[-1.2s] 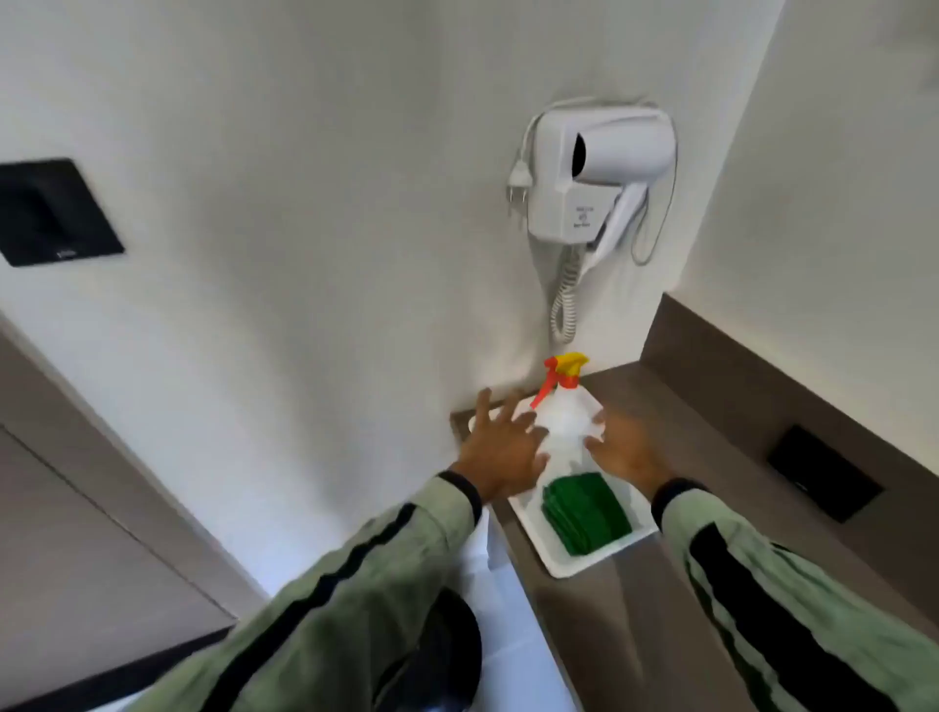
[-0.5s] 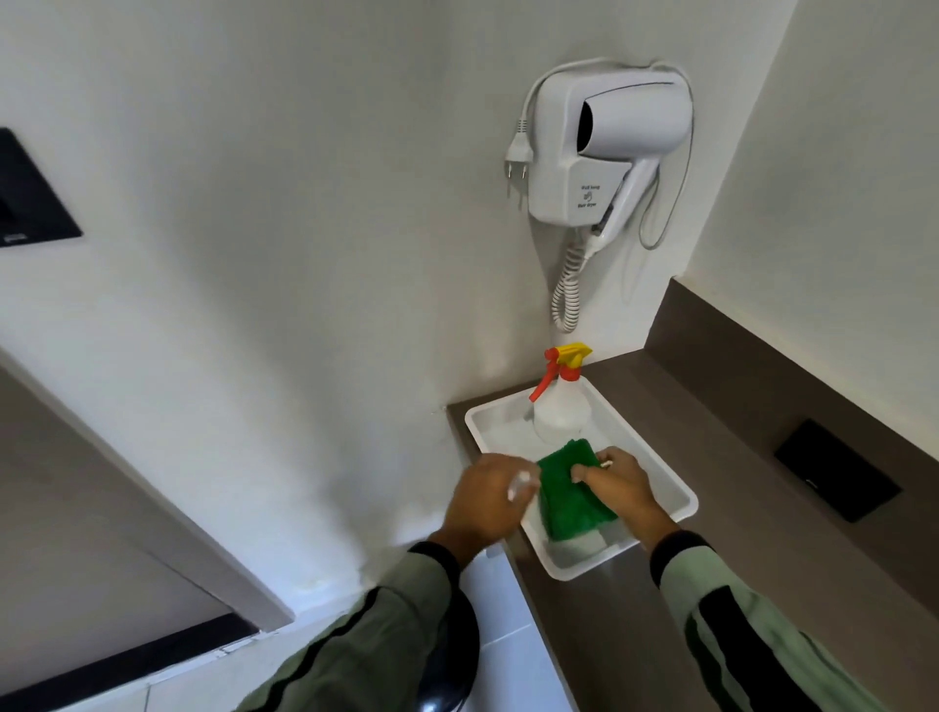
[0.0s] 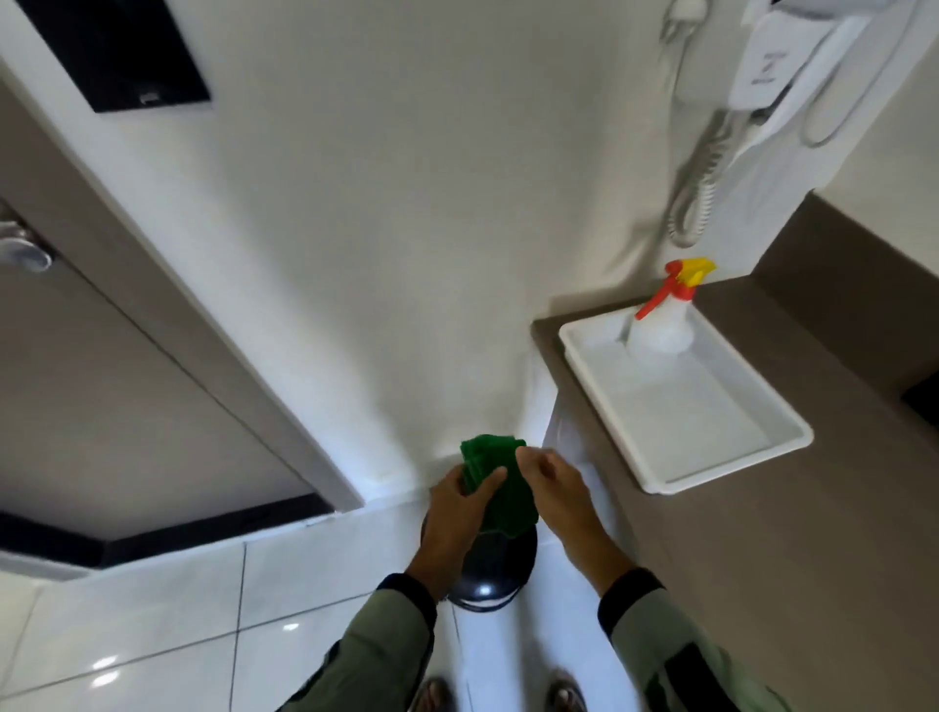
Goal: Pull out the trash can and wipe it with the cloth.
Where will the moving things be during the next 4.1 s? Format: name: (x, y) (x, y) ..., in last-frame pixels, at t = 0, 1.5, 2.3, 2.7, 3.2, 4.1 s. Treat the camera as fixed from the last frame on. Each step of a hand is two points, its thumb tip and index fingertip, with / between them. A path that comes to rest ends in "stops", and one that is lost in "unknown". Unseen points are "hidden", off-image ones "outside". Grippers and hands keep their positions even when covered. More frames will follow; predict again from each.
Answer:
green cloth: (496, 482) (522, 588) (443, 534) (466, 579) (501, 551) (482, 551)
dark pedal trash can: (487, 561) (444, 550) (428, 538) (428, 541) (439, 538) (442, 562)
left hand: (501, 467)/(499, 468) (464, 573)/(435, 522) (426, 501)/(400, 493) (420, 503)/(394, 496) (450, 528)/(423, 500) (452, 595)/(435, 543)
right hand: (513, 453)/(513, 458) (522, 596)/(527, 586) (443, 563)/(448, 529) (463, 582)/(471, 579) (496, 564)/(509, 550) (486, 574)/(488, 544)

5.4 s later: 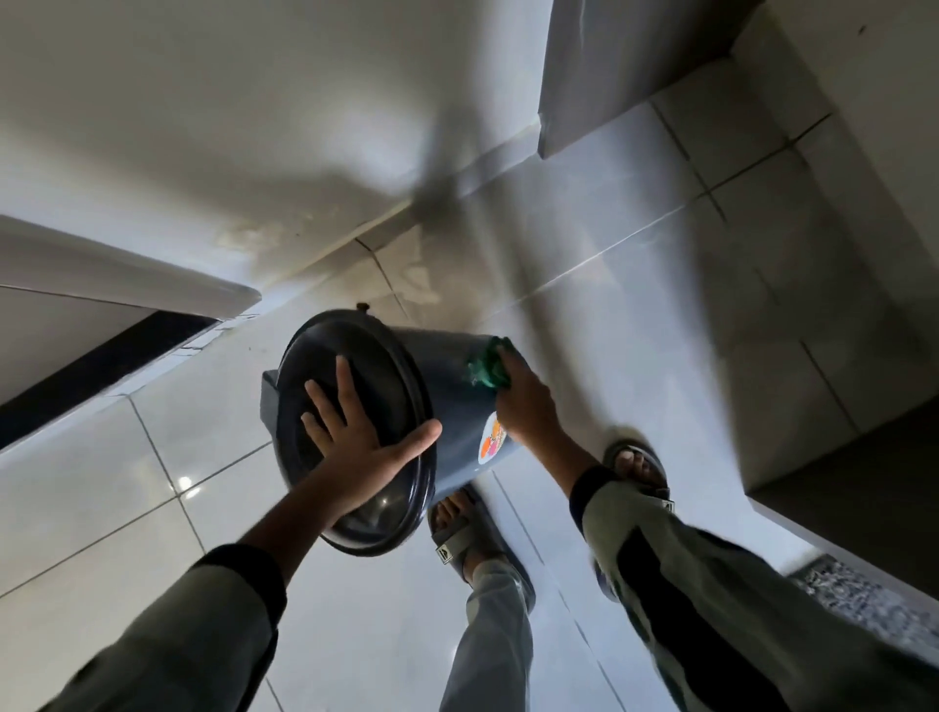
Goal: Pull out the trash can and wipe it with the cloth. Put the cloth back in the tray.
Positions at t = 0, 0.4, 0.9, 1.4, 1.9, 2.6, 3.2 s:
green cloth: (490, 366) (493, 376) (468, 425) (435, 347) (572, 473) hidden hidden
dark pedal trash can: (393, 421) (387, 442) (394, 451) (389, 449) (414, 437) hidden hidden
left hand: (446, 429)/(344, 360) (406, 513)/(306, 387) (445, 536)/(333, 396) (462, 519)/(345, 384) (504, 468)/(378, 368) unknown
right hand: (511, 394)/(502, 343) (514, 409)/(500, 358) (499, 464)/(479, 404) (475, 378)/(436, 335) (562, 489)/(586, 472) unknown

